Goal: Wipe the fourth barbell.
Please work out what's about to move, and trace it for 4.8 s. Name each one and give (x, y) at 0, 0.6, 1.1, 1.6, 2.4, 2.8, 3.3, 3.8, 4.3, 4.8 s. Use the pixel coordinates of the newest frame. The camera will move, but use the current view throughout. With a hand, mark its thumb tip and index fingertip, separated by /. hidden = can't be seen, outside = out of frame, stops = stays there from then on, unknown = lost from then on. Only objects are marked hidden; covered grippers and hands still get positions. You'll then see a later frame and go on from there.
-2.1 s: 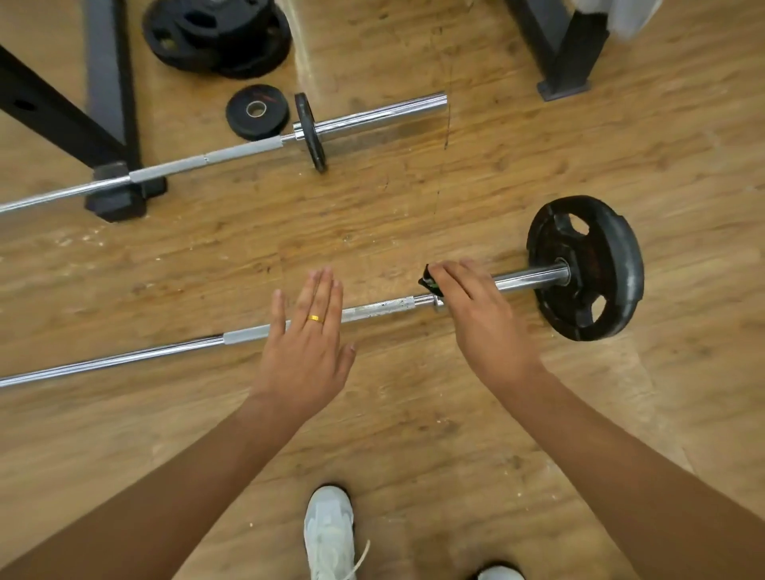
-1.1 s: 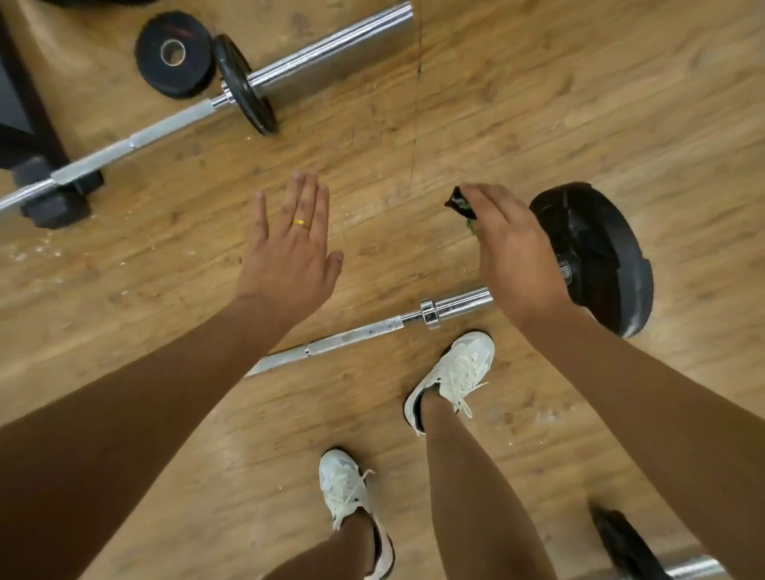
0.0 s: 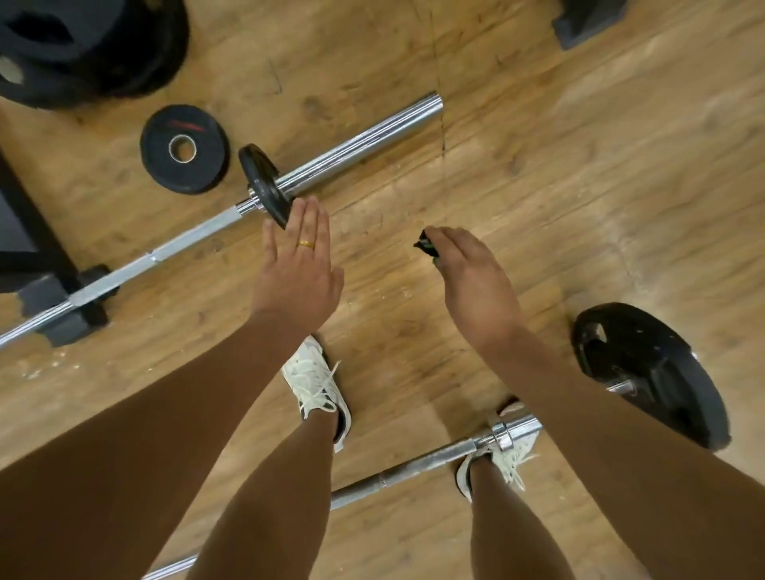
green and black cloth: (427, 245) (374, 173) (382, 135) (404, 107) (401, 100) (396, 102) (392, 104) (395, 104) (386, 114) (406, 111)
left hand: (336, 260)/(314, 204) (267, 221)/(245, 167) (273, 199)/(254, 151) (325, 172)/(305, 137) (339, 168)/(316, 129) (339, 171)/(316, 128) (339, 172)/(316, 127) (341, 178)/(317, 132) (345, 189)/(318, 137) (349, 197)/(324, 144)
right hand: (456, 271)/(437, 231) (404, 195)/(380, 155) (416, 151)/(387, 118) (420, 123)/(406, 103) (401, 106)/(399, 95) (400, 112)/(393, 96) (395, 113)/(390, 96) (400, 107)/(397, 102) (395, 120)/(388, 104) (414, 116)/(409, 99)

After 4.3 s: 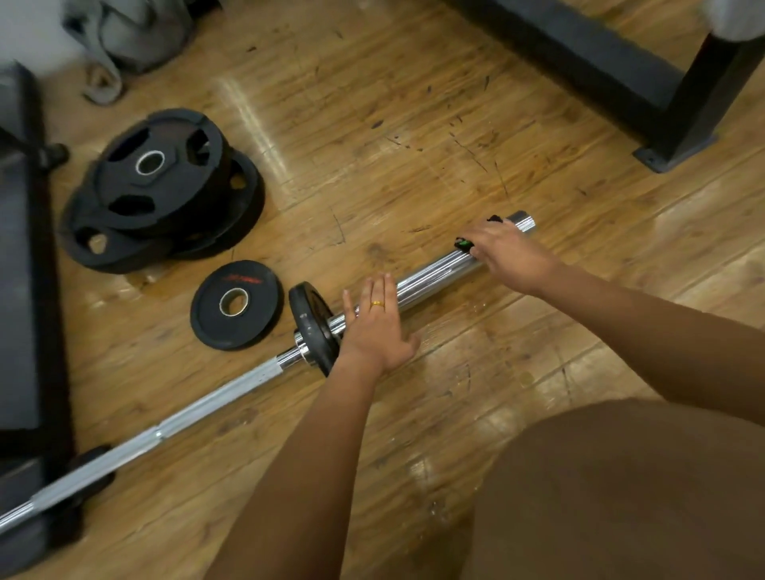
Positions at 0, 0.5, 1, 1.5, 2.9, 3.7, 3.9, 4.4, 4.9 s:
green and black cloth: (466, 243) (490, 237) (504, 253) (517, 274) (490, 255) (464, 232) (471, 219) (448, 215) (439, 197)
left hand: (420, 331)/(386, 272) (426, 341)/(393, 279) (440, 368)/(406, 302) (465, 395)/(419, 328) (428, 374)/(407, 302) (408, 332)/(364, 292) (406, 323)/(357, 287) (401, 300)/(345, 265) (390, 281)/(335, 247)
right hand: (478, 248)/(467, 233) (502, 240)/(492, 225) (522, 255)/(509, 236) (535, 278)/(520, 266) (501, 261)/(489, 247) (473, 241)/(463, 225) (482, 227)/(471, 213) (459, 222)/(449, 210) (448, 201)/(441, 191)

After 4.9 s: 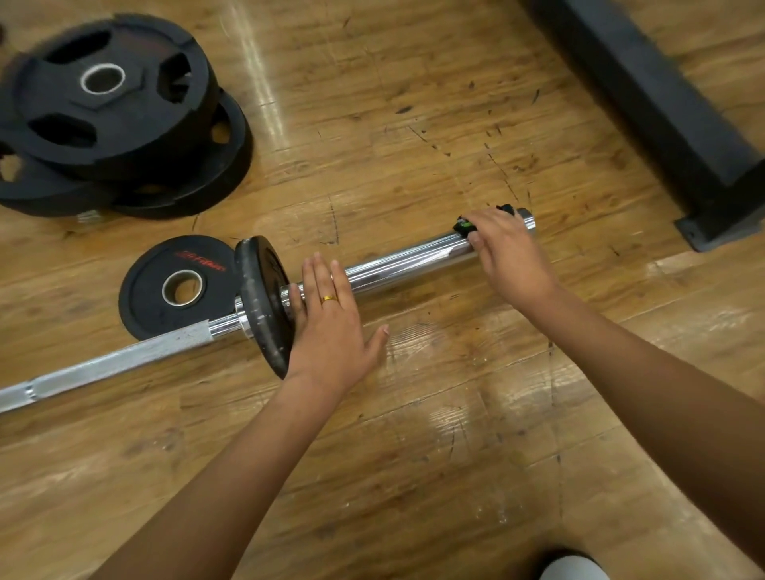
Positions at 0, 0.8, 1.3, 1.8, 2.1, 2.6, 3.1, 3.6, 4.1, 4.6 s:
green and black cloth: (466, 225) (464, 231) (447, 250) (442, 260) (435, 258) (394, 276) (392, 274) (396, 307) (371, 326) (397, 328)
left hand: (387, 316)/(328, 258) (390, 326)/(332, 266) (390, 331)/(332, 276) (394, 292)/(339, 223) (297, 310)/(260, 247) (302, 322)/(266, 259) (295, 324)/(267, 262) (306, 385)/(279, 317) (307, 401)/(276, 335) (312, 435)/(284, 363)
right hand: (477, 234)/(470, 217) (472, 242)/(463, 226) (456, 263)/(447, 239) (451, 274)/(442, 249) (445, 267)/(437, 248) (408, 302)/(398, 274) (396, 280)/(394, 266) (403, 326)/(392, 299) (385, 350)/(367, 320) (413, 344)/(398, 316)

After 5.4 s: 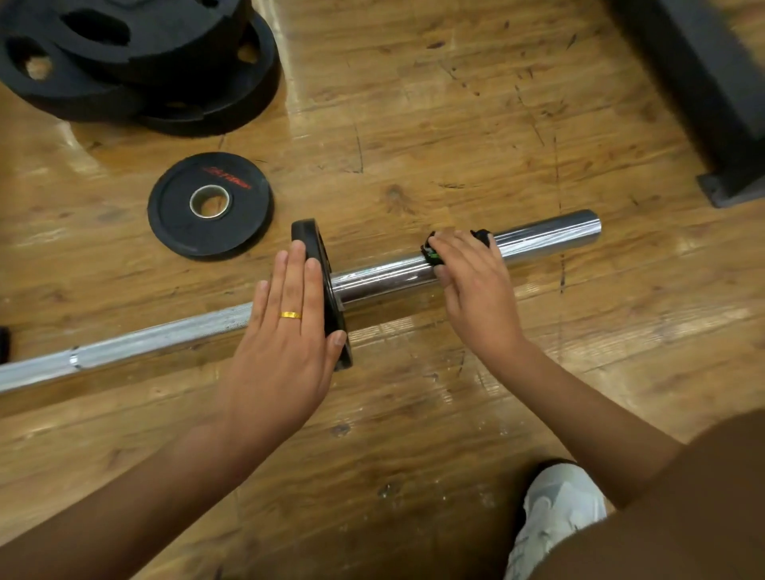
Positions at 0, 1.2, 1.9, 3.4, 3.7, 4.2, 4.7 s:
green and black cloth: (434, 251) (397, 215) (367, 189) (365, 198) (360, 203) (355, 206) (349, 234)
left hand: (333, 323)/(305, 257) (331, 251)/(310, 186) (324, 232)/(308, 159) (242, 259)/(215, 207) (243, 262)/(217, 219) (247, 282)/(219, 233) (252, 306)/(222, 254)
right hand: (445, 265)/(436, 237) (405, 225)/(399, 204) (375, 197)/(368, 176) (369, 210)/(367, 180) (367, 222)/(362, 188) (361, 213)/(357, 193) (358, 248)/(349, 217)

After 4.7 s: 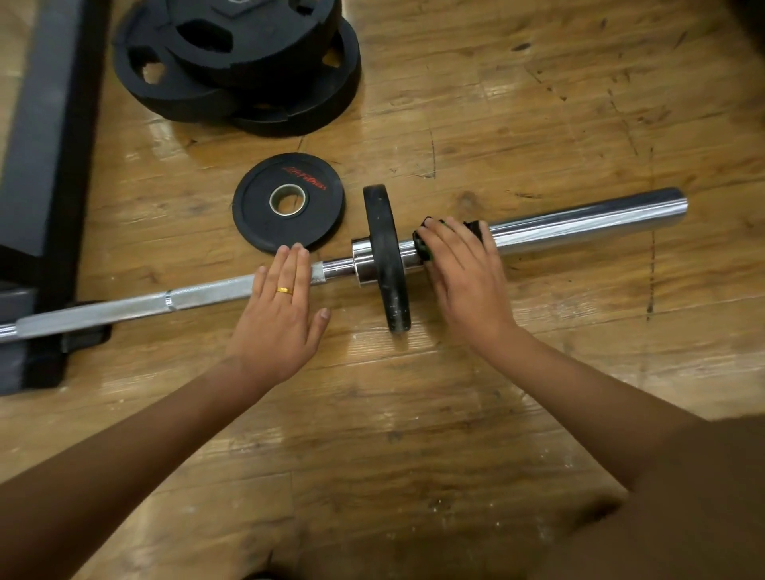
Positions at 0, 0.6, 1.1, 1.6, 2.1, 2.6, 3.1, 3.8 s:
green and black cloth: (424, 242) (426, 263) (418, 258) (416, 268) (443, 278) (434, 295) (430, 297) (409, 223)
left hand: (324, 306)/(301, 253) (327, 321)/(303, 269) (329, 321)/(303, 270) (330, 330)/(303, 279) (329, 354)/(305, 302) (333, 377)/(307, 325) (333, 373)/(307, 321) (327, 294)/(298, 237)
right hand: (432, 256)/(426, 224) (437, 282)/(430, 245) (425, 264)/(424, 240) (429, 273)/(424, 249) (452, 282)/(448, 262) (443, 301)/(439, 281) (452, 311)/(434, 283) (421, 230)/(412, 205)

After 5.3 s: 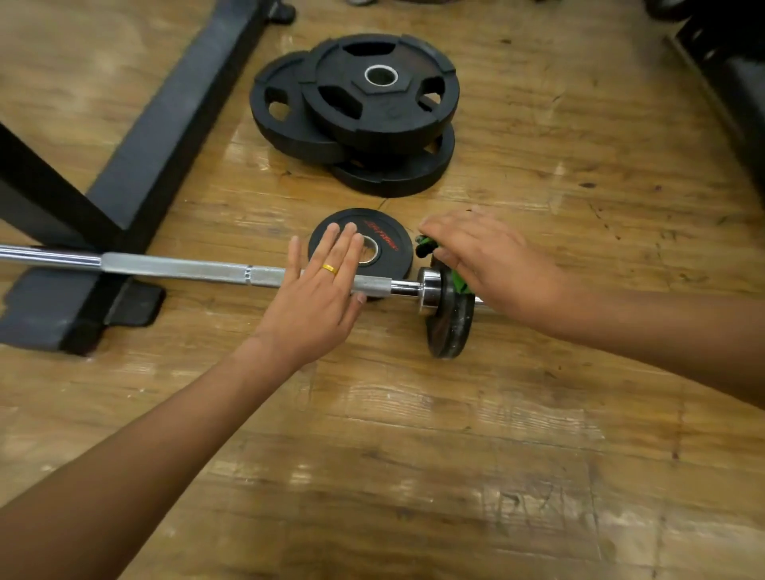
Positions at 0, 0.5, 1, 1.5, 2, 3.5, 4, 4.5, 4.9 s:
green and black cloth: (440, 258) (368, 271) (403, 299) (426, 294) (410, 300) (396, 296) (401, 304) (403, 299) (388, 295)
left hand: (361, 288)/(353, 234) (339, 293)/(339, 248) (378, 298)/(381, 255) (430, 311)/(419, 257) (413, 317)/(411, 266) (372, 306)/(386, 271) (372, 320)/(397, 282) (366, 314)/(399, 277) (355, 308)/(380, 277)
right hand: (442, 249)/(425, 221) (372, 281)/(375, 251) (424, 289)/(413, 232) (461, 300)/(459, 260) (450, 314)/(464, 262) (461, 338)/(465, 285) (476, 283)/(477, 253) (476, 288)/(474, 261) (477, 290)/(472, 265)

